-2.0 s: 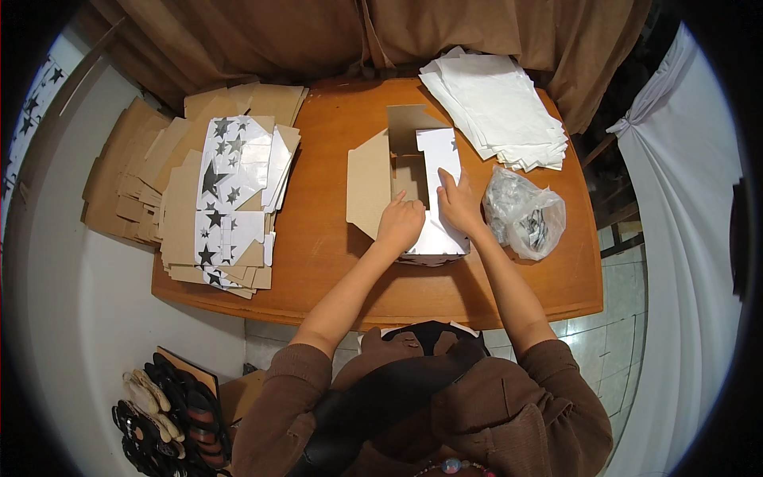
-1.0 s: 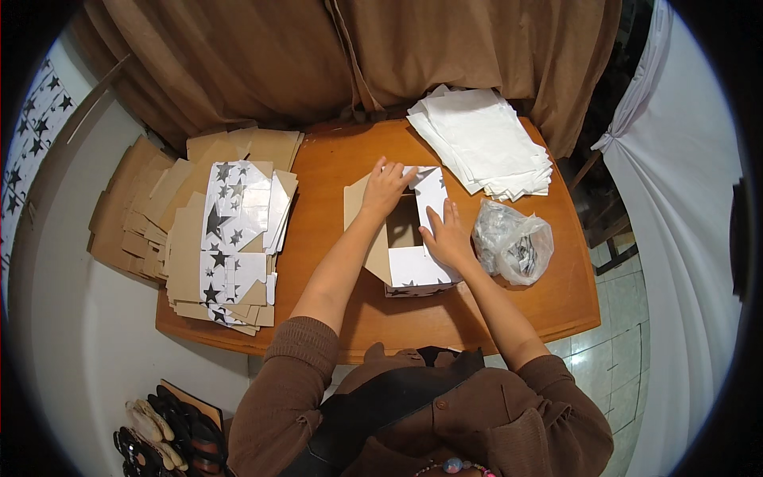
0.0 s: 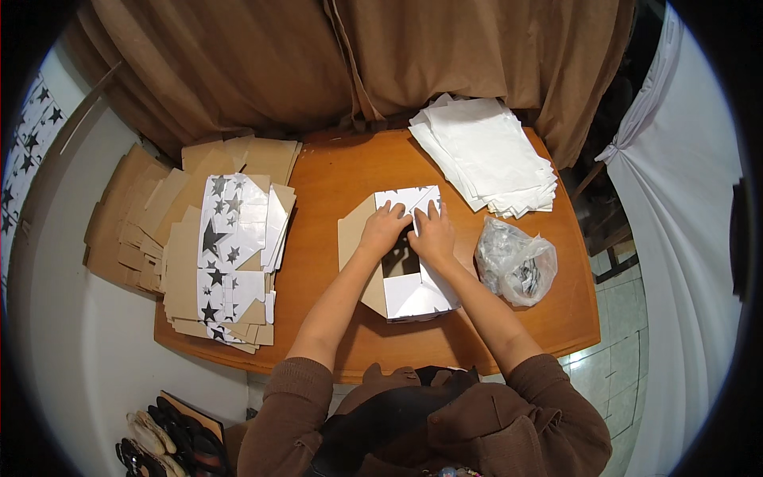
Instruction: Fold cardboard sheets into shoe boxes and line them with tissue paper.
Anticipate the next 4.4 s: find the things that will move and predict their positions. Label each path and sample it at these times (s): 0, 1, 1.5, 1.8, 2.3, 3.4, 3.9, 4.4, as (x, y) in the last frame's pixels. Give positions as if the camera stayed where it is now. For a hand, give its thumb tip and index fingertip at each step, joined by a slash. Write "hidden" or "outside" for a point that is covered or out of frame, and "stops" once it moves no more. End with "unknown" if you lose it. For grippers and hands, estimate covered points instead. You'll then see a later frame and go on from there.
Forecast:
star-patterned cardboard shoe box: (405, 253) (406, 259) (406, 254) (405, 255) (393, 264) (391, 280) (393, 275) (393, 274)
left hand: (398, 225)/(405, 218) (399, 232)/(406, 224) (394, 227)/(394, 224) (398, 229)/(397, 227) (365, 251)/(342, 226) (338, 304)/(339, 293) (361, 290)/(362, 265) (367, 297)/(367, 271)
right hand: (413, 233)/(417, 209) (414, 236)/(418, 214) (427, 227)/(421, 213) (428, 230)/(420, 212) (412, 268)/(420, 227) (435, 318)/(426, 300) (417, 304)/(422, 278) (413, 308)/(423, 280)

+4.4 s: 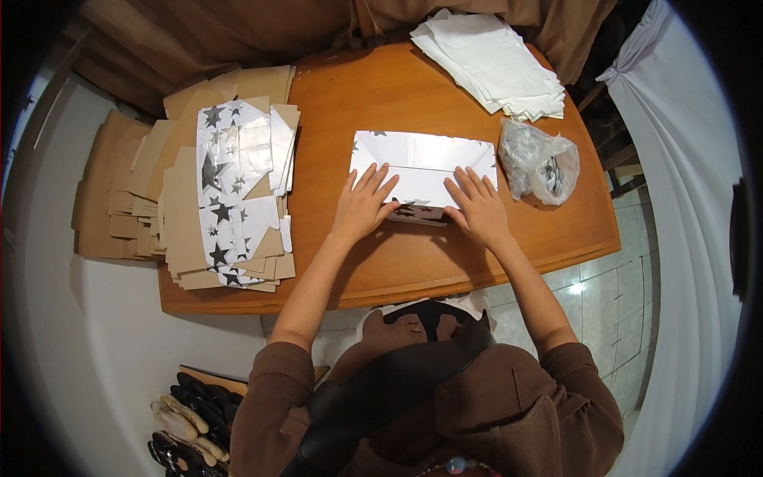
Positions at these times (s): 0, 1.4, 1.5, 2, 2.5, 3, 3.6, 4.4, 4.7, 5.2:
star-patterned cardboard shoe box: (423, 175) (414, 133) (413, 139) (400, 143) (416, 140) (410, 177) stops
left hand: (397, 203)/(393, 175) (353, 172)/(344, 154) (354, 177)/(345, 163) (392, 172)/(340, 142) (394, 183)/(388, 172) (354, 161)/(345, 151) (356, 179)/(331, 161) (346, 218)/(342, 221) (354, 211)/(338, 196) (421, 239)/(417, 213)
right hand: (449, 210)/(455, 180) (477, 177)/(489, 149) (475, 184)/(485, 162) (461, 153)/(469, 151) (415, 187)/(411, 179) (453, 179)/(444, 172) (449, 226)/(425, 197) (405, 232)/(379, 228) (436, 212)/(421, 190) (486, 190)/(489, 164)

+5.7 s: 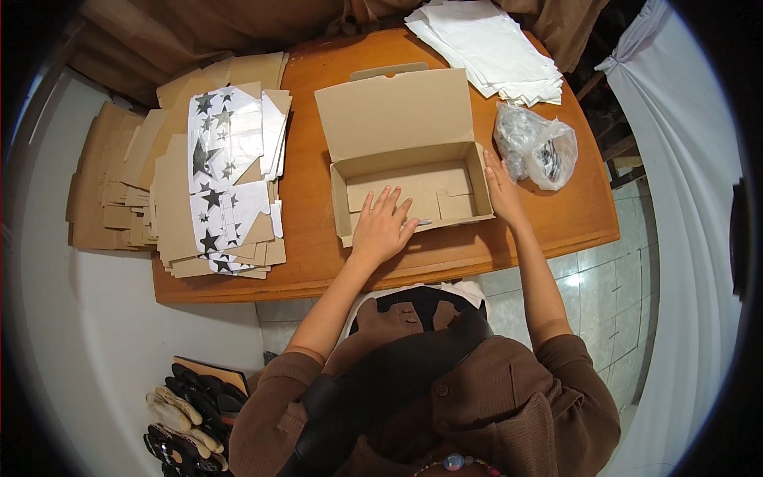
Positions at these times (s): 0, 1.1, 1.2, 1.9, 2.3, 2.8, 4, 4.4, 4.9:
white tissue paper sheet: (486, 49) (486, 49) (486, 49) (488, 41) (496, 44) outside (414, 174) (406, 174) (405, 181)
left hand: (414, 220)/(408, 200) (502, 103)/(500, 92) (498, 99)/(496, 87) (494, 80)/(490, 79) (534, 85)/(530, 79) (369, 46)/(376, 45) (332, 199)/(303, 182) (439, 199)/(437, 153) (423, 220)/(418, 166)
right hand: (487, 171)/(485, 152) (523, 99)/(517, 87) (523, 93)/(517, 81) (526, 78)/(526, 68) (521, 68)/(519, 57) (447, 50)/(426, 24) (498, 143)/(472, 135) (427, 192)/(415, 151) (421, 212)/(412, 178)

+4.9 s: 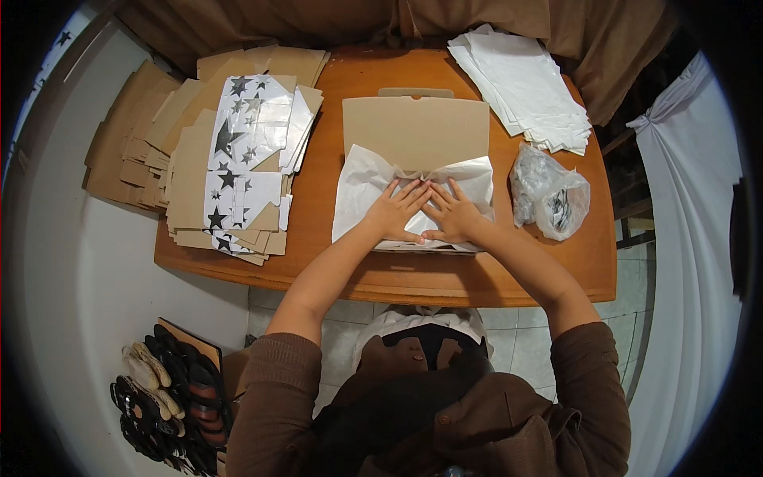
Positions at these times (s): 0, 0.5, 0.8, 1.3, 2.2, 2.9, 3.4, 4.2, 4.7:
white tissue paper sheet: (414, 203) (410, 212) (411, 219) stops
small silica gel packet: hidden hidden hidden hidden hidden hidden (547, 233) (379, 201) (374, 210)
left hand: (423, 245)/(428, 191) (418, 249)/(423, 198) (394, 250)/(397, 198) (353, 237)/(367, 197) (460, 201)/(456, 183) (539, 240)/(539, 225) (545, 238)/(538, 233) (327, 207)/(327, 206) (349, 223)/(345, 216)
right hand: (423, 236)/(421, 201) (418, 244)/(418, 211) (434, 251)/(420, 206) (480, 243)/(452, 216) (477, 201)/(475, 195) (547, 218)/(544, 214) (552, 234)/(553, 229) (407, 196)/(406, 190) (354, 173)/(348, 173)

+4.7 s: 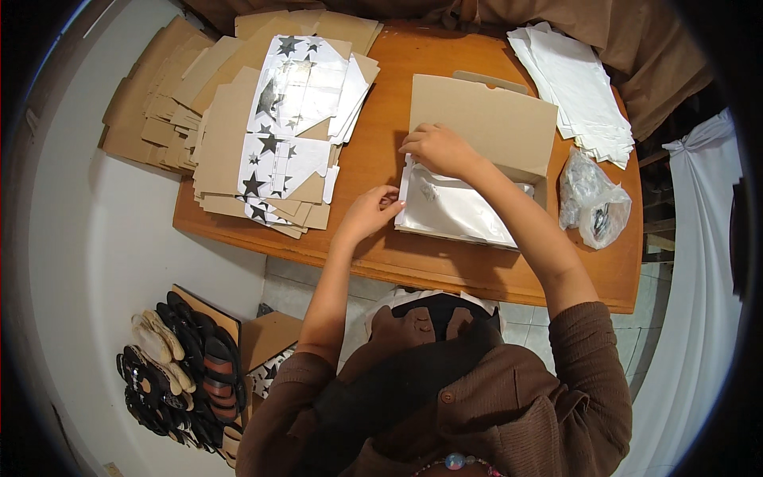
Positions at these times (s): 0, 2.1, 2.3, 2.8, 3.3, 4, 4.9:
left hand: (402, 203)/(397, 195) (547, 250)/(547, 236) (536, 246)/(529, 229) (525, 237)/(519, 241) (532, 235)/(520, 238) (403, 247)/(413, 233) (400, 235)/(409, 221)
right hand: (414, 153)/(406, 151) (557, 206)/(548, 188) (547, 204)/(533, 188) (534, 190)/(523, 188) (537, 191)/(536, 190) (524, 269)/(523, 253) (529, 259)/(526, 243)

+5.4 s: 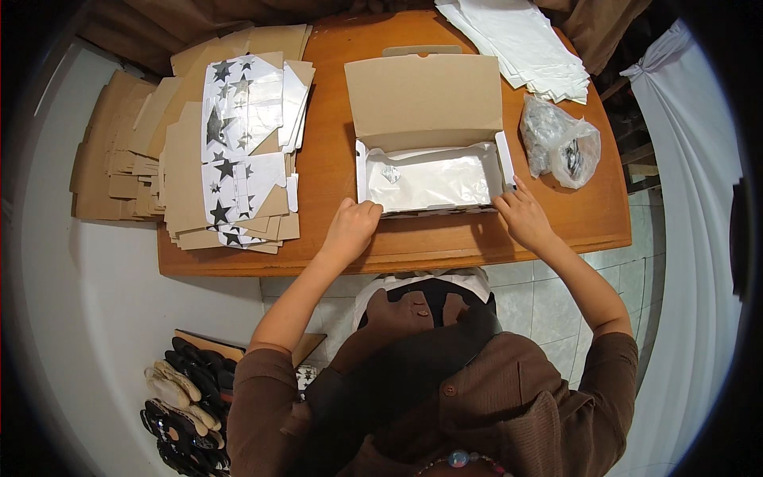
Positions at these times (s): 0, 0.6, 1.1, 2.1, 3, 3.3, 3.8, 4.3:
left hand: (366, 221)/(374, 214) (368, 218)/(373, 204) (361, 215)/(367, 195) (373, 219)/(371, 197) (484, 198)/(485, 187) (477, 196)/(473, 183) (419, 207)/(416, 195) (420, 219)/(395, 176)
right hand: (505, 208)/(498, 200) (468, 215)/(461, 197) (379, 226)/(369, 212) (393, 220)/(389, 206) (511, 183)/(506, 181) (504, 189)/(497, 181) (456, 219)/(450, 214) (425, 209)/(414, 199)

